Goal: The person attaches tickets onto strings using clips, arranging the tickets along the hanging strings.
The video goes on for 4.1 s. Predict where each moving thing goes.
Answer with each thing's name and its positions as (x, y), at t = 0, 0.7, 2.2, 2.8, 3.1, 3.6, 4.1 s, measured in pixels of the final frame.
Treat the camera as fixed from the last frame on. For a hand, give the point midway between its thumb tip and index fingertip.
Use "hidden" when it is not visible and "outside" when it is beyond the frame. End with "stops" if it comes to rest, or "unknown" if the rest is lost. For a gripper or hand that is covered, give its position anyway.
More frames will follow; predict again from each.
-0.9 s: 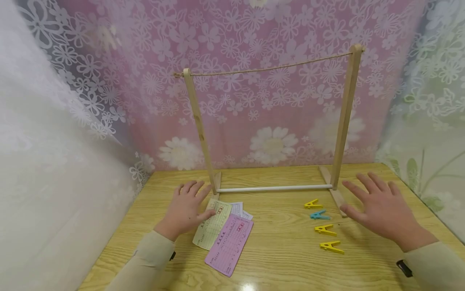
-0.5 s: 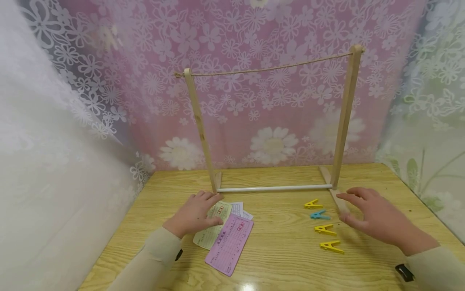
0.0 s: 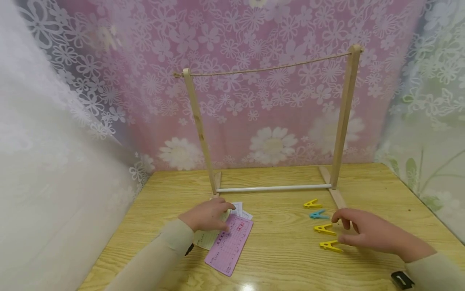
pink ticket: (230, 245) (229, 246) (241, 240) (255, 213) (258, 203) (262, 190) (271, 169)
yellow clip: (331, 246) (330, 245) (330, 240) (326, 212) (327, 199) (331, 171) (337, 137)
left hand: (238, 219) (238, 224) (240, 214) (246, 198) (249, 190) (255, 175) (264, 154)
right hand: (338, 229) (339, 247) (333, 238) (332, 210) (332, 198) (338, 169) (345, 135)

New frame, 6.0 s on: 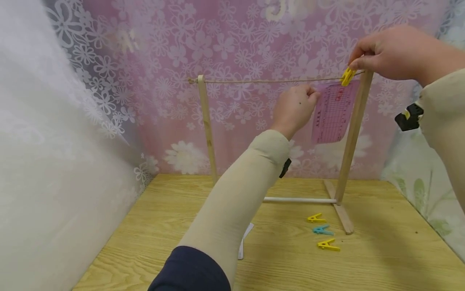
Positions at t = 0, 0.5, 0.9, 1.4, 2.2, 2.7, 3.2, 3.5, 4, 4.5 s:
left hand: (323, 97) (327, 97) (321, 106) (306, 124) (268, 158) (248, 180) (230, 194) (221, 202) (219, 212) (219, 217)
right hand: (357, 68) (353, 71) (352, 69) (353, 81) (352, 134) (344, 179) (340, 209) (338, 223) (337, 238) (335, 245)

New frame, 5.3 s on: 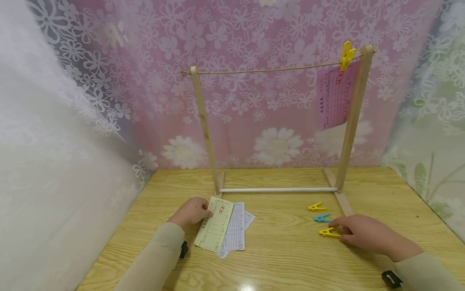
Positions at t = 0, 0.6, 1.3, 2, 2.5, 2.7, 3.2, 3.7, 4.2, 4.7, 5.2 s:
pale yellow ticket: (214, 224) (219, 220) (232, 212) (240, 190) (249, 176) (251, 171) (260, 156) (267, 141) (283, 122) (287, 109) (294, 103)
yellow clip: (330, 233) (329, 226) (328, 213) (328, 187) (327, 166) (326, 157) (321, 129) (319, 96) (316, 67) (314, 61) (310, 64)
left hand: (214, 213) (216, 206) (225, 203) (233, 185) (241, 172) (245, 166) (255, 151) (260, 135) (275, 115) (279, 104) (286, 97)
right hand: (336, 234) (334, 224) (333, 210) (335, 185) (334, 165) (333, 155) (330, 127) (329, 92) (330, 62) (327, 53) (322, 57)

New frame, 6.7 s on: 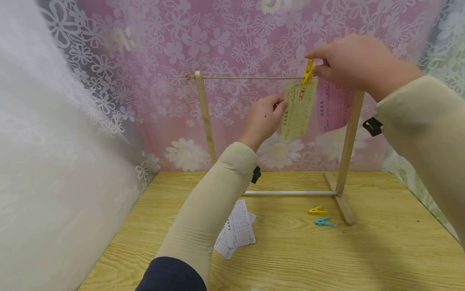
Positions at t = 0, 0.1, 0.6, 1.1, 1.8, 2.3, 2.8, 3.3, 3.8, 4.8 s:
left hand: (292, 105) (292, 105) (287, 110) (274, 121) (260, 140) (249, 157) (240, 175) (235, 191) (233, 199) (235, 210)
right hand: (315, 65) (316, 64) (321, 74) (326, 96) (334, 125) (335, 145) (335, 167) (334, 187) (333, 204) (332, 221)

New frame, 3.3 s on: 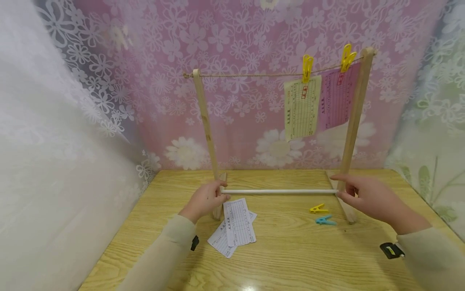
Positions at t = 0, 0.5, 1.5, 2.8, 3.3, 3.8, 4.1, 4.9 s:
white ticket: (239, 222) (239, 222) (237, 222) (234, 220) (234, 217) (235, 208) (236, 202) (240, 190)
blue clip: (325, 220) (325, 220) (325, 220) (326, 217) (326, 209) (321, 202) (318, 195) (315, 171)
left hand: (235, 190) (233, 198) (235, 209) (230, 210) (231, 205) (231, 200) (230, 195) (231, 183)
right hand: (335, 186) (334, 203) (333, 220) (335, 218) (332, 207) (326, 199) (324, 193) (323, 167)

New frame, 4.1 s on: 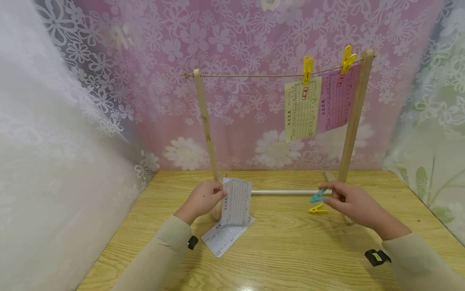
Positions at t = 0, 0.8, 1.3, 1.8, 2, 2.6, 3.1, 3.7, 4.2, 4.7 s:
white ticket: (236, 202) (240, 190) (244, 181) (247, 169) (248, 163) (252, 147) (257, 133) (262, 120) (264, 113) (265, 113)
blue clip: (318, 196) (315, 172) (312, 156) (303, 143) (299, 132) (295, 104) (286, 83) (278, 68) (275, 72) (272, 75)
left hand: (229, 196) (231, 184) (233, 175) (235, 164) (236, 158) (240, 142) (245, 128) (252, 114) (254, 108) (256, 107)
right hand: (324, 194) (322, 168) (319, 153) (311, 139) (308, 129) (305, 101) (297, 77) (288, 58) (284, 60) (280, 65)

